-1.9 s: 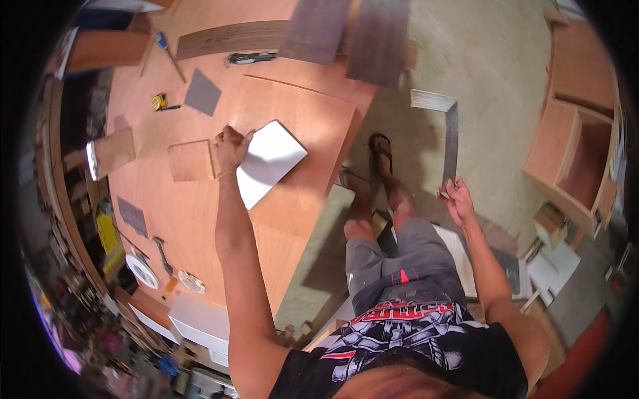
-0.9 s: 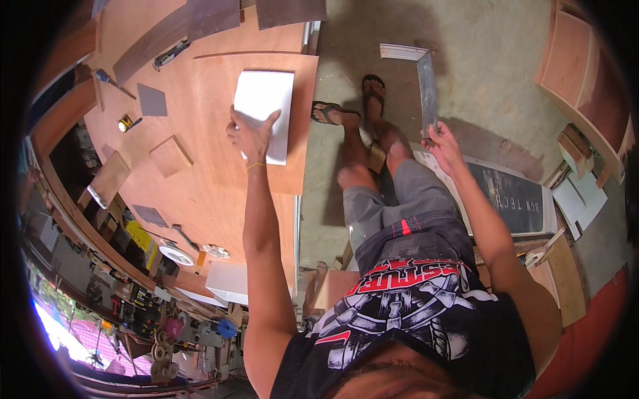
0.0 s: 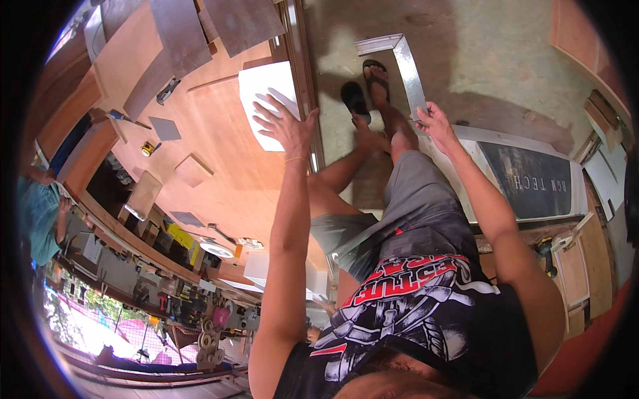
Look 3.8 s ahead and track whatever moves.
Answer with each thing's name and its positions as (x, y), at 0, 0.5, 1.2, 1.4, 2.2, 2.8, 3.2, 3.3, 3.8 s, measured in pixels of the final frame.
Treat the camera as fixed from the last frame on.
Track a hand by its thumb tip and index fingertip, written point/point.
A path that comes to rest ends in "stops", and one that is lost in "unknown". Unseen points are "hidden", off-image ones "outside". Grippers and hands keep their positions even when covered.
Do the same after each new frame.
metal try square: (408, 66) (423, 67) (407, 66) (396, 62) (307, 94) (282, 114) (279, 113) (286, 109) (285, 115)
left hand: (311, 110)/(261, 100) (296, 119)/(262, 101) (297, 109)/(264, 103) (249, 94)/(232, 96) (252, 147)/(251, 93) (264, 151)/(274, 154) (265, 131)/(279, 142) (274, 121)/(284, 134) (280, 124)/(288, 134)
right hand: (419, 109)/(419, 110) (429, 109)/(427, 109) (417, 108)/(416, 108) (416, 109)/(414, 109) (375, 112)/(369, 112) (296, 47)/(296, 68) (284, 55)/(283, 63) (285, 53)/(287, 58) (283, 53)/(283, 54)

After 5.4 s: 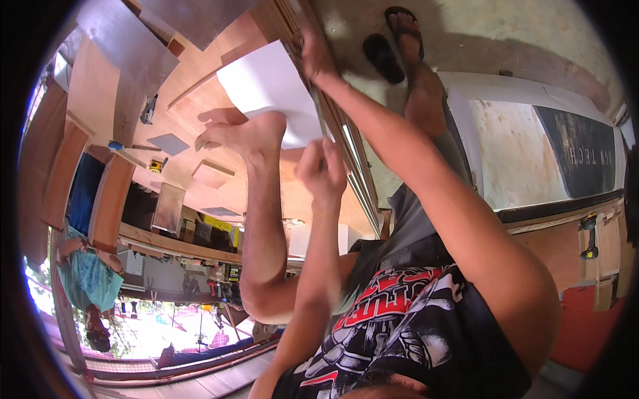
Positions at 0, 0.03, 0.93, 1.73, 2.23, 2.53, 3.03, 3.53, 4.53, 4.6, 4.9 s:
white laminated wooden board: (273, 92) (273, 92) (273, 92) (273, 92) (273, 92) (273, 92) (273, 92) (273, 92) (279, 98) stops
metal try square: (321, 115) (322, 109) (328, 127) (313, 113) (290, 113) (292, 100) (290, 88) (289, 84) (174, 219) (175, 222) (179, 225)
left hand: (326, 138)/(327, 162) (326, 136)/(328, 160) (337, 152)/(336, 170) (302, 149)/(291, 138) (299, 126)/(291, 127) (298, 107)/(287, 114) (293, 92)/(282, 100) (289, 86)/(283, 93) (179, 258)/(171, 248) (184, 263)/(177, 254) (188, 263)/(182, 253)
right hand: (299, 29)/(294, 40) (300, 28)/(295, 39) (311, 43)/(308, 63) (377, 46)/(377, 62) (316, 77)/(315, 88) (315, 78)/(315, 92) (313, 74)/(313, 87) (311, 83)/(313, 100) (306, 111)/(320, 97) (311, 109)/(324, 97) (301, 82)/(300, 68)

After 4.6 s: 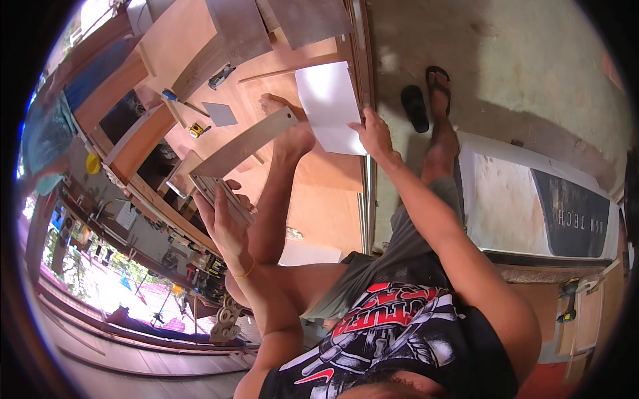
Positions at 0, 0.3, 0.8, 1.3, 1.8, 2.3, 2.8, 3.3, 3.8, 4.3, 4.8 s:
metal try square: (230, 153) (228, 159) (237, 171) (277, 197) (354, 175) (387, 116) (355, 103) (364, 108) (361, 102) (364, 109) (377, 127)
left hand: (220, 188)/(216, 180) (220, 192)/(217, 184) (236, 203)/(230, 196) (284, 257)/(274, 221) (370, 234)/(350, 201) (380, 168)/(377, 132) (363, 113)/(356, 102) (369, 119)/(366, 121) (364, 113)/(364, 118) (367, 124)/(367, 129) (377, 144)/(377, 144)
right hand: (351, 125)/(364, 119) (353, 100)/(354, 90) (380, 78)/(402, 64) (351, 95)/(358, 84) (350, 97)/(358, 87) (390, 40)/(385, 51) (372, 30)/(366, 46) (360, 44)/(358, 43) (362, 52)/(362, 50) (360, 70)/(358, 63) (382, 63)/(375, 77)

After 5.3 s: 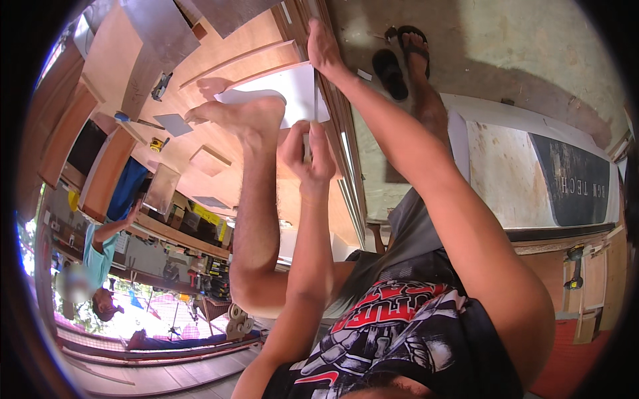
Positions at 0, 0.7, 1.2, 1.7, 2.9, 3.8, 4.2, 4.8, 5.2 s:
metal try square: (316, 105) (324, 106) (328, 113) (337, 105) (361, 87) (318, 109) (312, 109) (315, 88) (308, 96)
left hand: (312, 124)/(318, 130) (321, 130)/(327, 136) (328, 137)/(335, 140) (337, 129)/(342, 132) (359, 117)/(350, 115) (319, 127)/(313, 134) (313, 118)/(307, 123) (318, 95)/(306, 102) (312, 103)/(304, 111)
right hand: (309, 28)/(307, 27) (317, 24)/(312, 29) (322, 31)/(319, 32) (332, 46)/(332, 48) (378, 74)/(380, 83) (333, 83)/(331, 107) (330, 89)/(332, 104) (326, 81)/(325, 92) (326, 87)/(326, 100)

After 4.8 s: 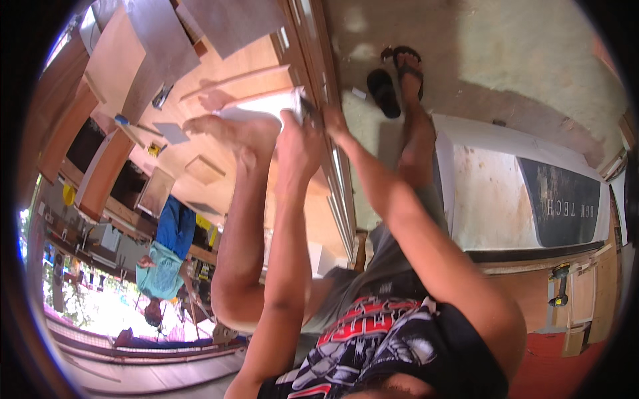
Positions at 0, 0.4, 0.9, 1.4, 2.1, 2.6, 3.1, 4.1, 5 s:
metal try square: (308, 111) (300, 118) (300, 115) (306, 102) (304, 103) (302, 89) (303, 127) (314, 114) (318, 135)
left hand: (308, 121)/(297, 128) (302, 130)/(295, 137) (300, 125)/(291, 132) (305, 111)/(293, 117) (303, 117)/(292, 122) (298, 99)/(288, 98) (339, 209)/(321, 161) (308, 138)/(320, 144) (315, 166)/(323, 167)
right hand: (319, 102)/(318, 112) (319, 108)/(318, 120) (321, 105)/(320, 116) (324, 92)/(325, 102) (314, 118)/(317, 131) (323, 91)/(325, 98) (311, 99)/(336, 103) (322, 29)/(308, 44) (316, 49)/(306, 62)

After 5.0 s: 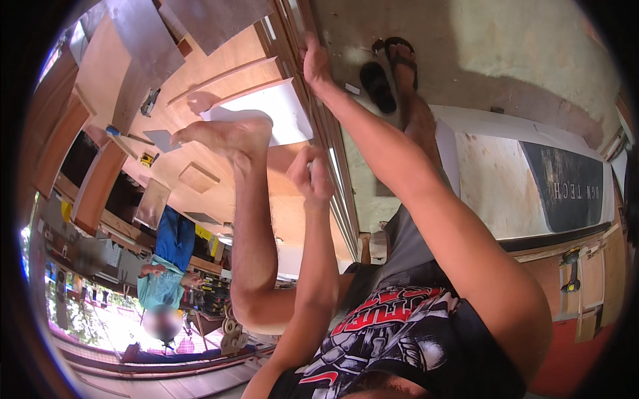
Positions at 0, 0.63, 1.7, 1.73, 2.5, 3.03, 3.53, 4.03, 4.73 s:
white laminated wooden board: (266, 113) (266, 113) (252, 129) (254, 133) (278, 115) (270, 117) (262, 97) stops
metal try square: (316, 125) (373, 154) (398, 214) (398, 215) (368, 216) (223, 217) (283, 93) (292, 96) (306, 79)
left hand: (314, 156)/(322, 158) (374, 153)/(376, 168) (388, 167)/(392, 166) (390, 167)/(393, 166) (366, 181)/(368, 193) (189, 254)/(219, 259) (273, 126)/(281, 138) (291, 134)/(296, 138) (292, 104)/(305, 116)
right hand: (313, 36)/(302, 50) (296, 128)/(279, 104) (279, 62)/(281, 43) (274, 64)/(276, 46) (300, 84)/(318, 76) (295, 90)/(310, 81) (296, 1)/(303, 16) (298, 7)/(296, 28) (299, 26)/(301, 21)

